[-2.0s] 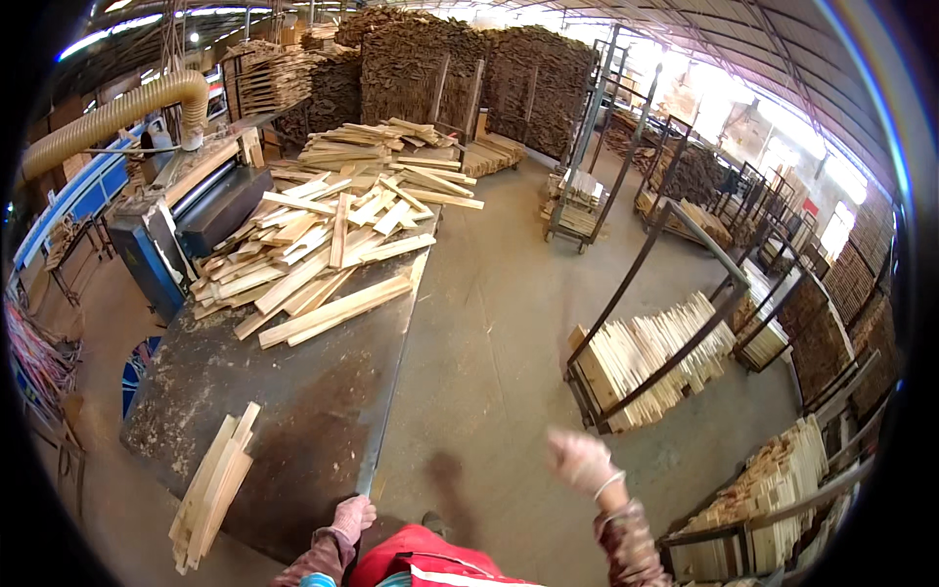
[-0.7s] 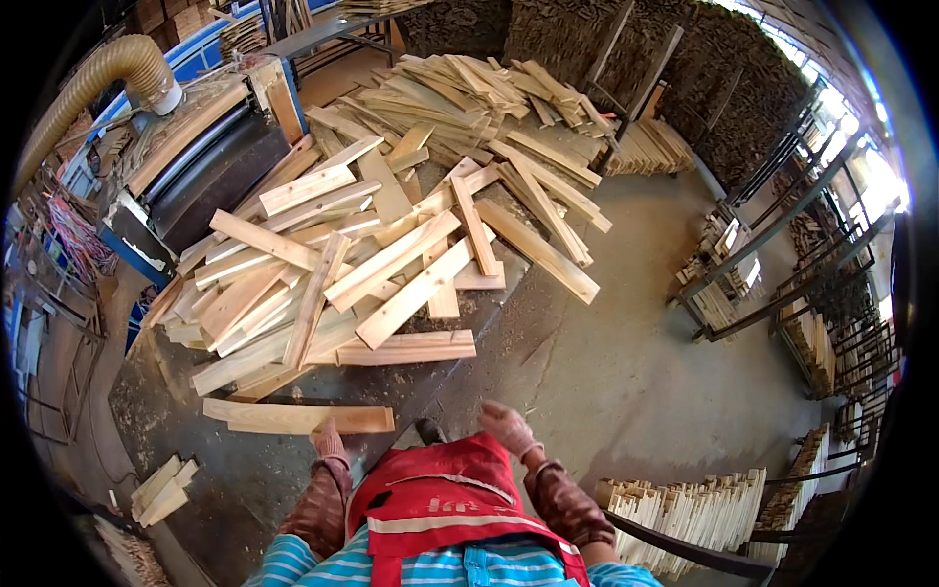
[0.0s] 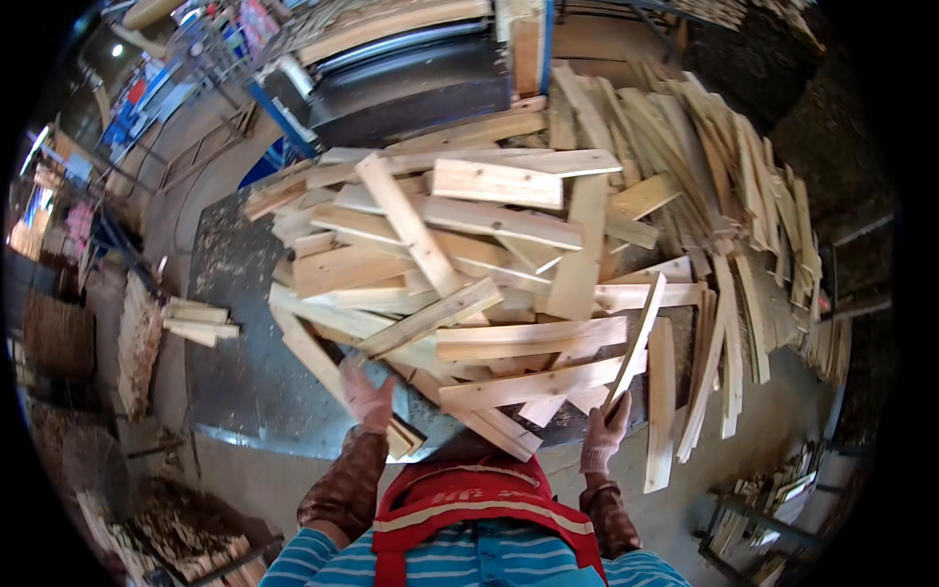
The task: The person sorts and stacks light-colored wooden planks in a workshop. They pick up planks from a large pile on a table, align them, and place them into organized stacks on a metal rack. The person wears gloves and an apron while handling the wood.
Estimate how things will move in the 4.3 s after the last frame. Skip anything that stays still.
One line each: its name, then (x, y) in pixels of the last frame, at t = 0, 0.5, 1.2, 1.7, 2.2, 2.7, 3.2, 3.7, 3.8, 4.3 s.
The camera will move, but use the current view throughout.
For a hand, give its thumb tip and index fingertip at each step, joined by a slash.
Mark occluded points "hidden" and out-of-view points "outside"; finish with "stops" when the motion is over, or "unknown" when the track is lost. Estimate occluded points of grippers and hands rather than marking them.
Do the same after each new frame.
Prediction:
long pinkish plank: (635, 345) (402, 315) (329, 318) (300, 319) (484, 347) (619, 426) (618, 430) (602, 409) (601, 411) (603, 394)
narrow pale plank: (430, 318) (364, 334) hidden hidden hidden hidden hidden hidden hidden hidden
medium pale plank: (409, 227) (409, 227) (343, 219) (374, 335) stops
pinkish plank with small knots: (543, 383) (543, 383) (543, 383) (543, 383) (543, 383) (581, 370) (538, 340) (532, 361) stops
left hand: (388, 381)/(352, 365) (376, 360)/(370, 336) (337, 365)/(327, 338) (313, 365)/(313, 339) (441, 424)/(442, 377) (572, 430)/(584, 401) (551, 410)/(554, 384) (592, 379)/(594, 358) (619, 339)/(617, 312) (607, 294)/(622, 249)
right hand: (595, 407)/(624, 388) (408, 415)/(420, 380) (395, 309)/(412, 275) (440, 355)/(475, 336) (439, 400)/(508, 377) (594, 446)/(645, 436) (608, 461)/(640, 437) (601, 442)/(626, 417) (604, 442)/(626, 417) (610, 414)/(628, 388)

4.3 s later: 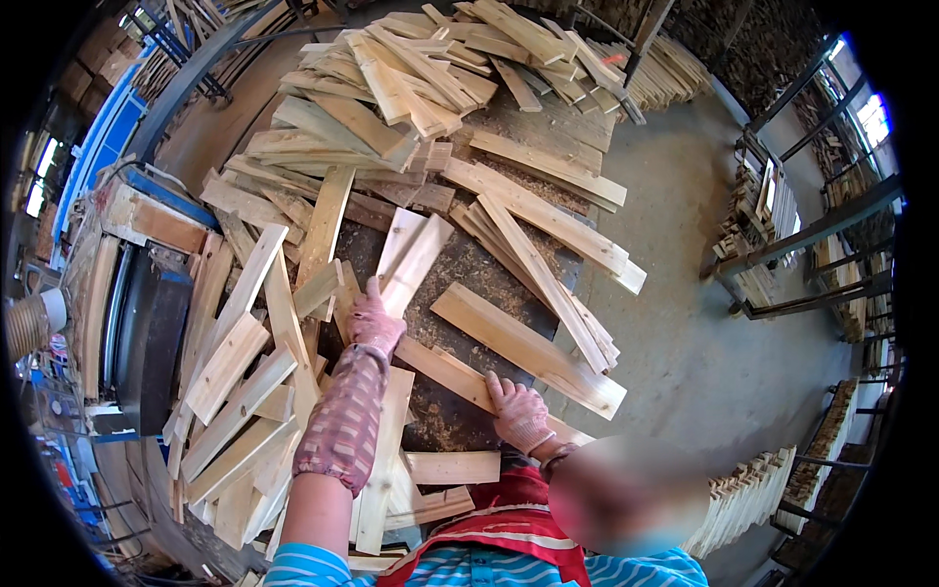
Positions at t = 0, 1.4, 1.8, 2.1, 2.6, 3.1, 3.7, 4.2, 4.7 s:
long pinkish plank: (484, 390) (410, 382) (428, 388) (442, 392) (465, 400) stops
pair of long pale planks: (399, 271) (263, 569) outside outside (277, 582) (300, 532) (306, 585) outside (329, 583)
flat tan plank: hidden hidden (293, 492) (199, 498) stops
long wide pale plank: hidden hidden hidden hidden (283, 558) (318, 480) (299, 462) (322, 488) (310, 508)
left hand: (394, 322)/(365, 276) (265, 568)/(248, 562) outside outside (274, 576)/(264, 568) (286, 531)/(277, 520) outside/(272, 567) outside/(326, 583) (311, 550)/(305, 522)
right hand: (500, 407)/(491, 374) (442, 464)/(421, 423) (259, 552)/(263, 547) (208, 574)/(207, 551) (303, 571)/(302, 558) (323, 489)/(327, 481) (362, 501)/(341, 461) (351, 518)/(329, 479) (354, 548)/(328, 507)

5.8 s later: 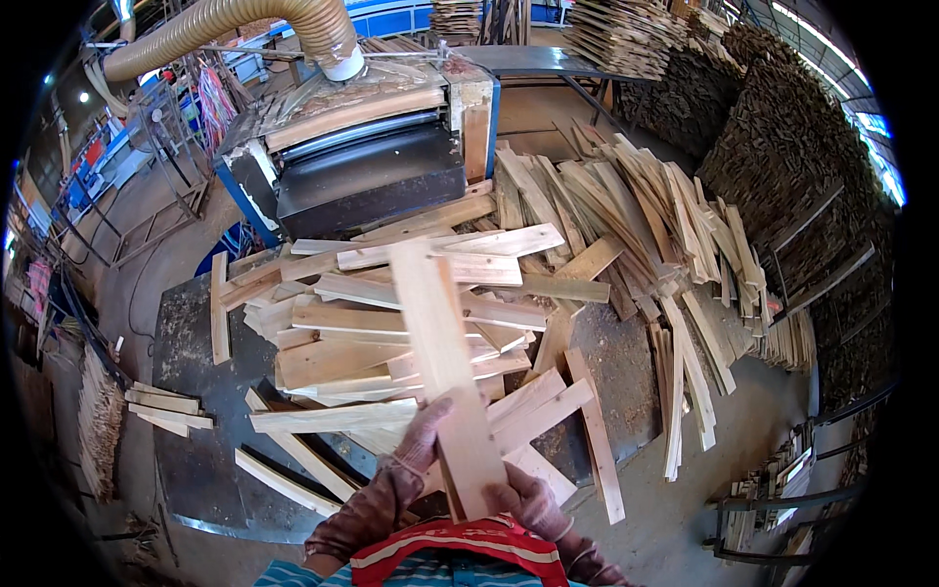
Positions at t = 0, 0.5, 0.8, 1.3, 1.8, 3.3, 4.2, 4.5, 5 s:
long wide pale plank: (455, 384) (361, 342) (363, 344) hidden hidden hidden hidden hidden hidden
wide beige plank: (440, 374) (354, 352) (359, 348) (338, 309) (333, 314) (351, 329) (334, 318) hidden hidden
short wide knotty plank: (477, 269) (448, 272) (398, 302) (379, 373) (377, 362) hidden hidden hidden hidden
long whitish knotty plank: (477, 247) (477, 247) (477, 247) (484, 252) (483, 252) (382, 373) (360, 372) (352, 385) (293, 363)
wide yellowish plank: (587, 264) (587, 264) (587, 264) (587, 264) (587, 264) (599, 277) (483, 194) (346, 366) (327, 376)
left hand: (448, 401)/(465, 391) (371, 370)/(364, 360) (358, 375)/(366, 365) (367, 374)/(364, 364) (369, 367)/(365, 356) (360, 382)/(353, 375) (349, 367)/(345, 357) (344, 388)/(348, 378) (351, 408)/(352, 403)
right hand: (502, 483)/(503, 462) (477, 284)/(471, 253) (409, 350)/(413, 305) (480, 264)/(471, 243) (490, 271)/(482, 250) (579, 281)/(586, 279) (495, 205)/(487, 184) (353, 356)/(358, 349) (425, 233)/(432, 227)

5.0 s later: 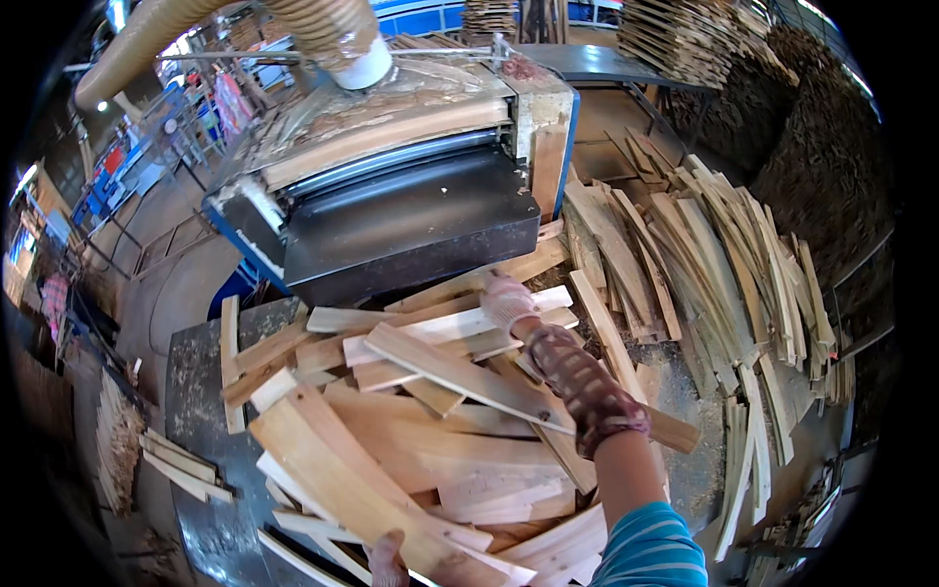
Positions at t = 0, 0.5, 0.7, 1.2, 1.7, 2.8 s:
long whitish knotty plank: (315, 499) hidden hidden hidden (294, 550) (329, 549)
wide yellowish plank: (359, 492) (329, 485) (327, 479) (325, 507) (333, 562) (337, 582)
long tan plank: (477, 279) (470, 287) (476, 281) (483, 311) (318, 398) (363, 510)
left hand: (392, 534)/(391, 519) (379, 538)/(378, 524) (375, 539)/(374, 524) (360, 552)/(358, 533) stops
right hand: (474, 293)/(482, 284) (442, 304)/(445, 292) (445, 305)/(450, 292) (479, 316)/(480, 310) (349, 415)/(353, 393) (415, 544)/(426, 542)

